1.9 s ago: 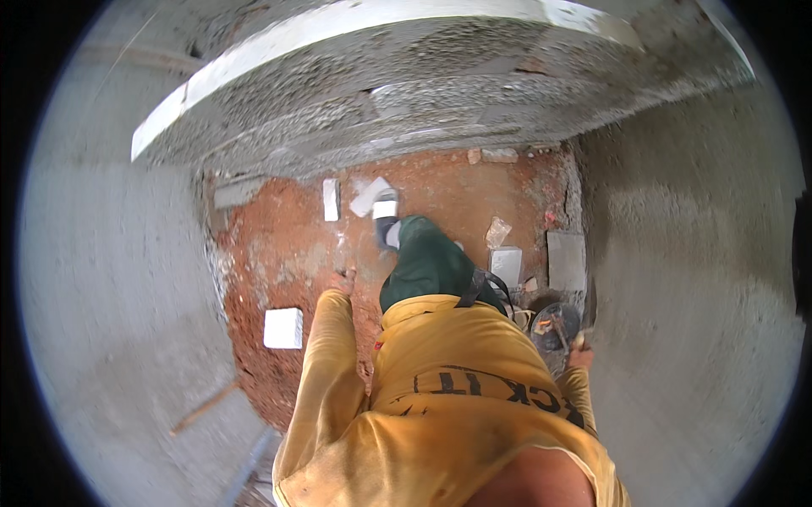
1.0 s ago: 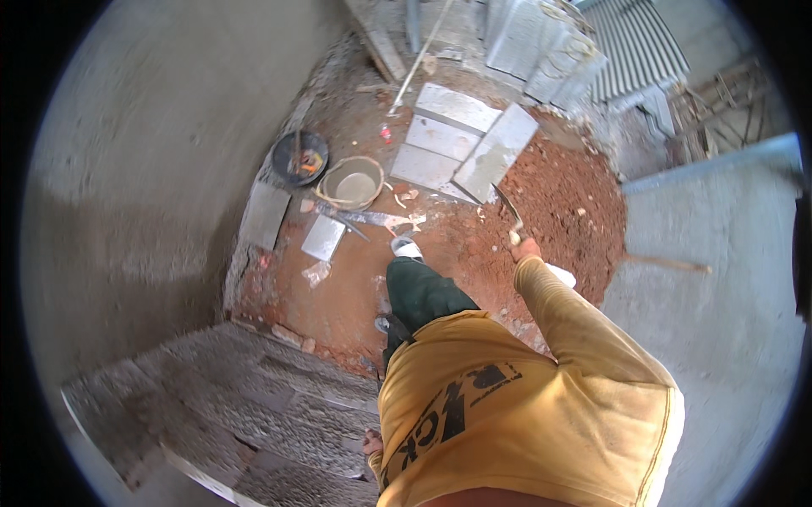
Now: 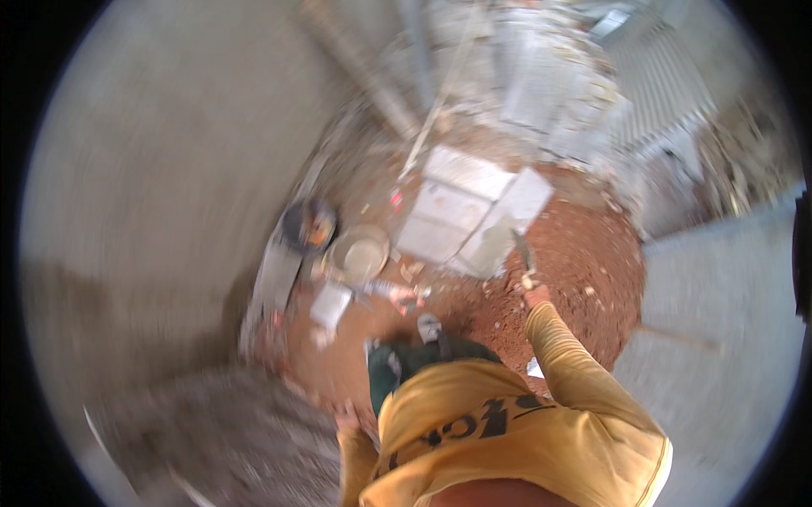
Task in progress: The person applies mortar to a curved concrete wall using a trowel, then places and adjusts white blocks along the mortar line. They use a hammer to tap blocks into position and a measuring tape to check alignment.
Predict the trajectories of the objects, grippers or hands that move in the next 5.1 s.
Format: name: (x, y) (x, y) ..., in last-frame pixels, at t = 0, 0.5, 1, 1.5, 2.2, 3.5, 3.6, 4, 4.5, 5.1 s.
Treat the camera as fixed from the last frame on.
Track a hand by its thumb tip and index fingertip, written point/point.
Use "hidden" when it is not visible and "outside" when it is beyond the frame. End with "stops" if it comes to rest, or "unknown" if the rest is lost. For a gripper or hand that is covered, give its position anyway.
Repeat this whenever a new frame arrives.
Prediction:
pointed steel trowel: (524, 256) (433, 218) (373, 224) (388, 236) (332, 284) (197, 498) outside outside (268, 449) outside
tan mortar bucket with yellow handle: (358, 255) (358, 255) (358, 255) (357, 258) (320, 313) (269, 476) (271, 473) (262, 475) (252, 480) (271, 484)
left hand: (350, 400)/(343, 401) (370, 413)/(375, 416) (360, 362)/(362, 364) (366, 277)/(365, 284) (347, 330)/(346, 331) (303, 469)/(307, 471) (304, 466)/(308, 467) (294, 470)/(298, 470) (279, 474)/(280, 475) (295, 476)/(295, 475)
right hand: (517, 287)/(525, 288) (445, 240)/(453, 236) (395, 240)/(404, 234) (406, 245)/(406, 235) (348, 262)/(345, 254) (170, 466)/(169, 474) (182, 477)/(181, 487) (190, 474)/(189, 482) (242, 427)/(244, 422) (202, 502)/(201, 504)

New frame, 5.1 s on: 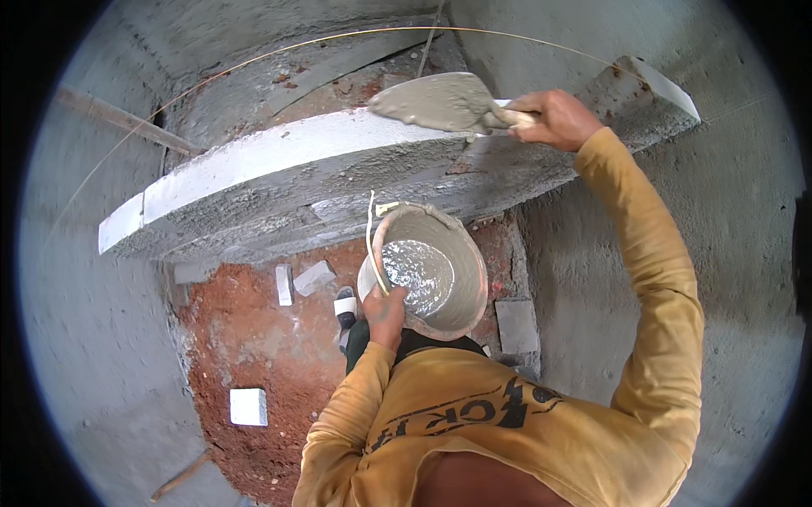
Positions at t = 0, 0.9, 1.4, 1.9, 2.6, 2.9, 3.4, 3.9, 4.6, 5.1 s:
pointed steel trowel: (444, 104) (438, 240) (416, 130) (307, 102) (439, 150) (439, 105) (230, 142) (172, 198) (362, 268) (439, 151)
tan mortar bucket with yellow handle: (428, 273) (423, 265) (414, 264) (396, 267) (381, 267) (350, 280) (282, 304) (286, 315) (330, 292) (379, 276)
left hand: (402, 289)/(401, 281) (392, 285)/(391, 274) (390, 286)/(388, 269) (377, 289)/(376, 276) (357, 289)/(355, 274) (325, 299)/(328, 286) (266, 319)/(269, 308) (262, 317)/(264, 302) (297, 305)/(301, 288) (343, 295)/(344, 278)
right hand: (519, 133)/(517, 111) (472, 266)/(474, 255) (494, 158)/(486, 146) (390, 121)/(381, 99) (466, 218)/(477, 199) (453, 176)/(470, 156) (245, 212)/(257, 176) (192, 268)/(200, 227) (384, 309)/(396, 300) (506, 205)/(501, 194)

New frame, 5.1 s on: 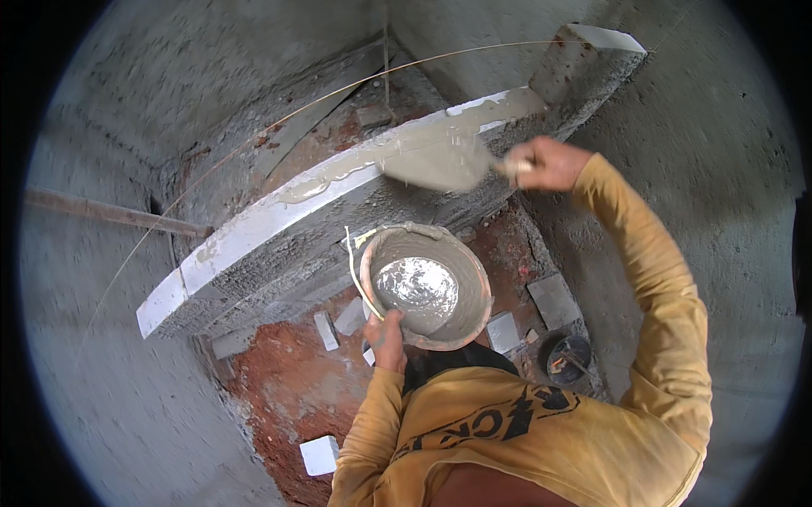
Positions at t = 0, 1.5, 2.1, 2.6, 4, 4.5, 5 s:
pointed steel trowel: (444, 161) (440, 167) (370, 222) (368, 224) (439, 284) (552, 115) (583, 93)
tan mortar bucket with yellow handle: (424, 286) (423, 286) (420, 298) (414, 302) (429, 289) (444, 279) (463, 271)
left hand: (398, 313)/(393, 299) (397, 306)/(396, 293) (395, 308)/(393, 295) (390, 310)/(388, 297) (399, 304)/(400, 288) (415, 295)/(412, 283) (436, 288)/(433, 281)
right hand: (513, 187)/(506, 180) (479, 202)/(475, 206) (414, 252)/(419, 242) (410, 267)/(415, 255) (470, 310)/(478, 304) (593, 160)/(588, 152) (608, 136)/(596, 136)

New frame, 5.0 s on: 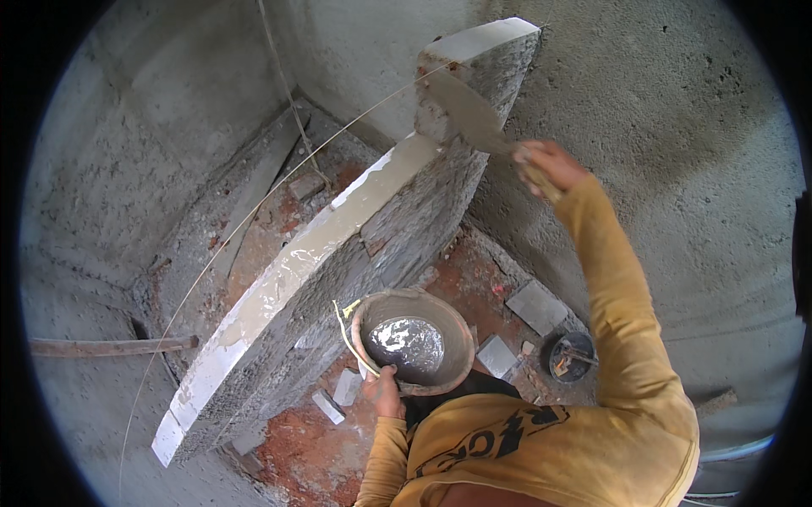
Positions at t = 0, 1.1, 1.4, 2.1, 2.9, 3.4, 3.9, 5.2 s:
pointed steel trowel: (472, 117) (454, 310) (465, 283) (453, 132) (506, 132) (450, 263) (421, 304) (290, 323)
tan mortar bucket with yellow handle: (412, 342) (449, 327) (445, 321) (430, 336) (425, 331) (422, 334) (414, 340) (355, 389)
left hand: (391, 367)/(387, 361) (430, 347)/(428, 339) (423, 343)/(419, 335) (414, 359)/(411, 354) (407, 354)/(405, 351) (411, 356)/(409, 352) (401, 359)/(399, 351) (344, 403)/(345, 395)
right hand: (514, 157)/(503, 159) (497, 317)/(501, 307) (515, 299)/(515, 285) (504, 157)/(500, 163) (545, 158)/(536, 162) (507, 269)/(506, 252) (475, 294)/(471, 294) (335, 341)/(347, 320)

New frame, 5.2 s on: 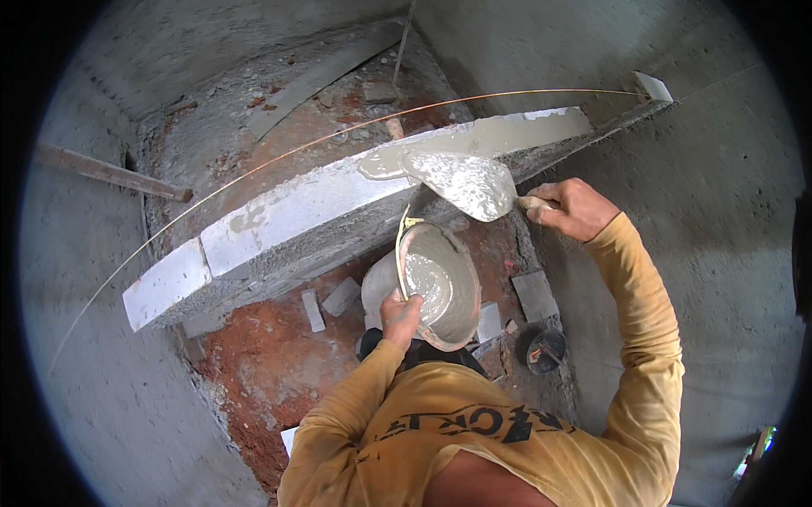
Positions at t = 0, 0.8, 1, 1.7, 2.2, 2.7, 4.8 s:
pointed steel trowel: (469, 185) (503, 247) (506, 296) (556, 142) (538, 139) (495, 290) hidden
tan mortar bucket with yellow handle: (435, 286) (443, 295) (457, 299) (494, 281) (455, 279) (452, 266) hidden
left hand: (417, 298)/(418, 291) (414, 303)/(415, 292) (432, 305)/(434, 297) (459, 293)/(460, 281) (448, 289)/(445, 283) (445, 271)/(441, 270) (570, 456)/(572, 449)
right hand: (539, 216)/(533, 206) (519, 297)/(517, 287) (507, 332)/(511, 326) (613, 203)/(613, 189) (602, 213)/(605, 198) (484, 311)/(481, 314) (398, 452)/(391, 450)

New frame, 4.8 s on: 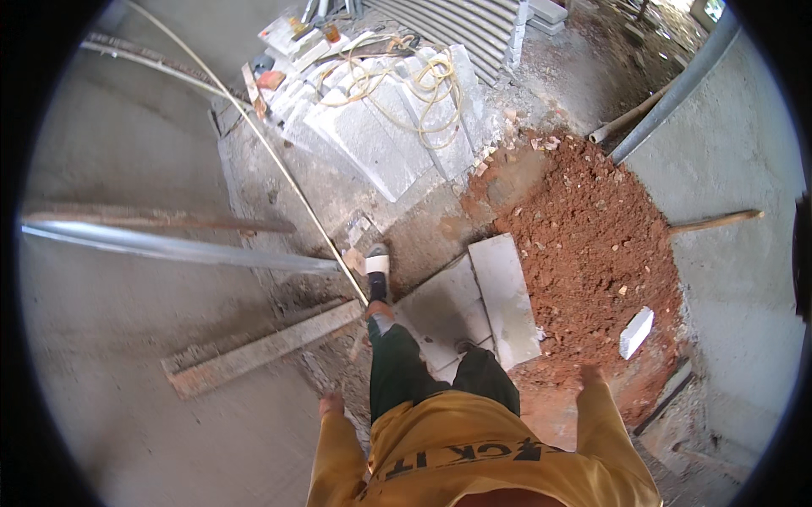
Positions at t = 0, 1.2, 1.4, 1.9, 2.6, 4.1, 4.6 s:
large white concrete block: (381, 146) (374, 184) (402, 181) (411, 219) (439, 218) outside outside
left hand: (341, 390)/(336, 392) (358, 183)/(346, 173) (378, 199)/(372, 192) (391, 204)/(398, 223) (464, 241)/(466, 256) outside outside
right hand: (575, 377)/(578, 372) (375, 150)/(391, 154) (388, 151)/(426, 147) (389, 194)/(428, 186) (401, 295)/(453, 295) unknown

